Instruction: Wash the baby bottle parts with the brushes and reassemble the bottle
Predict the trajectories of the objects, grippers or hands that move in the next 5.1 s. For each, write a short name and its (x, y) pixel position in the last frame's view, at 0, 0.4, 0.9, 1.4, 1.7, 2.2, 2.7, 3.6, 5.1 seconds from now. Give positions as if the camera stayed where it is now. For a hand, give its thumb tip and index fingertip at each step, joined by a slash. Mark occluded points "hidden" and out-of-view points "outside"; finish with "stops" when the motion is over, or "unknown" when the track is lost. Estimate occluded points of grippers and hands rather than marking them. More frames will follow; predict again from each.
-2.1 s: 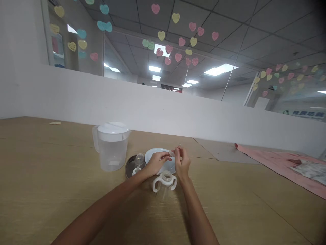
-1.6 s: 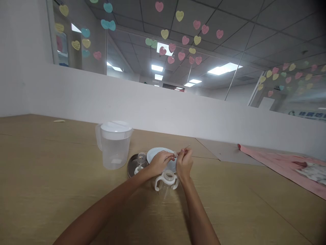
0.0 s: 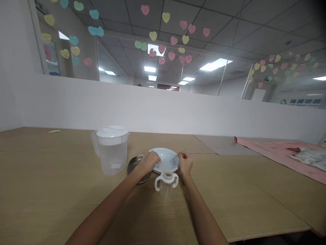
clear baby bottle with white handles: (167, 184) (167, 184) (167, 184) (167, 184) (167, 184) (167, 184) (167, 184) (166, 181) (160, 181)
clear nipple with weighted straw: (157, 161) (157, 148) (171, 149) (169, 173) (169, 173) (169, 173) (169, 173) (169, 173) (164, 166)
white screw collar ring: (140, 173) (140, 173) (140, 173) (140, 173) (140, 173) (161, 148) (175, 160) (182, 168) (164, 171)
thin wire straw brush: (177, 156) (174, 158) (173, 158) (170, 161) (158, 162) stops
left hand: (159, 162)/(161, 164) (159, 146)/(160, 147) (171, 151)/(172, 151) (156, 161)/(157, 161) (146, 169)/(141, 168) (158, 148)/(156, 149) (172, 157)/(171, 158) (166, 182)/(162, 161) (162, 186)/(160, 173)
right hand: (181, 153)/(179, 154) (178, 155)/(175, 157) (178, 156)/(175, 159) (177, 156)/(175, 160) (177, 156)/(175, 159) (178, 151)/(178, 144) (170, 160)/(172, 150) (176, 170)/(179, 160) (161, 175)/(164, 168)

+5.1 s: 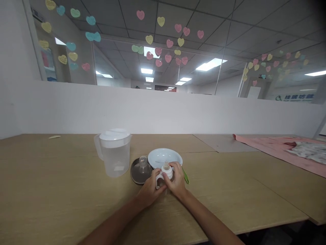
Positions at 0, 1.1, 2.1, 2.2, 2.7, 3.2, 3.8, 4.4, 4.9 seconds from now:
left hand: (166, 185)/(163, 172) (166, 186)/(165, 177) (166, 185)/(163, 169) (166, 184)/(161, 166) (166, 187)/(159, 164) (166, 187)/(163, 167) (141, 165)/(141, 157) (137, 175)/(145, 159) (142, 162)/(139, 154)

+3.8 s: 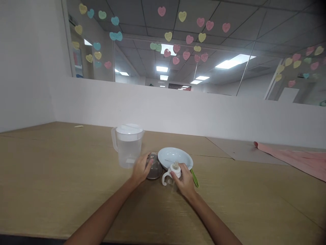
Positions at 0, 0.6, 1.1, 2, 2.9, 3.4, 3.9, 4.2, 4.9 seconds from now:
clear dome bottle cap: (152, 161) (153, 161) (151, 159) (176, 167) (175, 163) (183, 167) (193, 168) (190, 159) (182, 161)
left hand: (152, 160)/(152, 152) (147, 169)/(155, 155) (152, 157)/(150, 149) (176, 172)/(176, 161) (174, 179)/(169, 158) (181, 186)/(177, 165) (179, 185)/(176, 167) (174, 179)/(172, 164) (174, 179)/(172, 164)
right hand: (172, 172)/(174, 167) (172, 172)/(174, 169) (171, 174)/(176, 161) (172, 173)/(177, 160) (183, 173)/(188, 158) (182, 170)/(186, 161) (189, 171)/(200, 164) (189, 165)/(191, 154) (185, 170)/(177, 161)

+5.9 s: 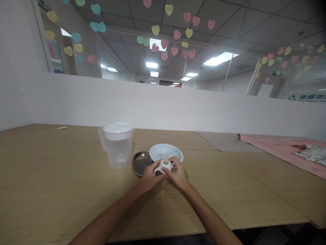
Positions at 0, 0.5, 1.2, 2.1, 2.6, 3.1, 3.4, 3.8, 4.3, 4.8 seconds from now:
clear nipple with weighted straw: (166, 161) (166, 161) (166, 162) (184, 143) (183, 142) (170, 150) (171, 148) (168, 150) (168, 150) (165, 151)
white screw collar ring: (166, 164) (166, 165) (166, 165) (183, 145) (182, 145) (170, 153) (171, 150) (169, 152) stops
left hand: (167, 175)/(167, 161) (169, 178)/(166, 158) (169, 177)/(168, 159) (169, 178)/(166, 160) (169, 178)/(166, 160) (169, 178)/(167, 160) (163, 163)/(162, 153) (172, 152)/(172, 146) (168, 151)/(170, 148) (165, 152)/(166, 148)
right hand: (164, 168)/(167, 164) (172, 163)/(166, 158) (170, 168)/(169, 158) (181, 146)/(183, 140) (179, 144)/(181, 141) (168, 154)/(168, 147) (169, 153)/(170, 145) (170, 154)/(169, 145) (170, 155)/(168, 148) (169, 154)/(164, 147)

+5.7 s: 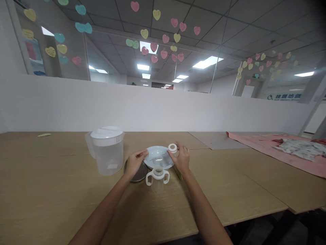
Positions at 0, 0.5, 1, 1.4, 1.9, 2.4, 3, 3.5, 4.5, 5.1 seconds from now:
clear nipple with weighted straw: (147, 154) (152, 162) hidden hidden hidden hidden hidden hidden hidden hidden
white screw collar ring: (173, 148) (168, 159) (165, 162) (161, 165) stops
translucent pitcher with white lid: (108, 150) (108, 150) (108, 150) (108, 152) (111, 148) (113, 145) (129, 147) (134, 153) (110, 151) (106, 151)
left hand: (148, 153)/(148, 150) (152, 161)/(154, 154) (129, 158)/(129, 150) (112, 158)/(92, 150) unknown
right hand: (169, 151)/(174, 144) (165, 159)/(166, 158) (167, 162)/(166, 162) (166, 161)/(166, 161) (166, 161)/(165, 162) (166, 161)/(166, 162) (166, 160)/(166, 162) (166, 160)/(166, 162) (166, 161)/(166, 163) (182, 156)/(182, 153)

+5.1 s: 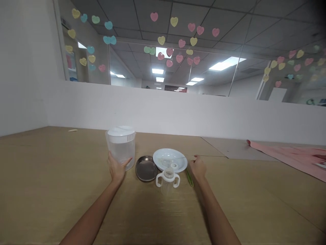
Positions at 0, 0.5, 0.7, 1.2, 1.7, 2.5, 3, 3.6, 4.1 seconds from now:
clear nipple with weighted straw: hidden hidden hidden hidden hidden (166, 142) (165, 135) (151, 148) (143, 167)
yellow sponge brush with green handle: (189, 176) (191, 179) (192, 175) (195, 165) (197, 156) (181, 147) (176, 152) (176, 154) (178, 152)
left hand: (130, 157)/(111, 150) (131, 157)/(109, 150) (135, 156)/(118, 145) (166, 160)/(169, 159) (173, 167)/(172, 170) (170, 143)/(170, 143) (168, 136)/(170, 132) (154, 148)/(153, 151) (155, 153)/(153, 151)
right hand: (194, 161)/(194, 157) (185, 169)/(185, 169) (186, 168)/(186, 168) (185, 166)/(186, 166) (197, 161)/(197, 160) (187, 152)/(185, 156) (182, 155)/(182, 161) (184, 157)/(184, 162) (186, 155)/(186, 160)

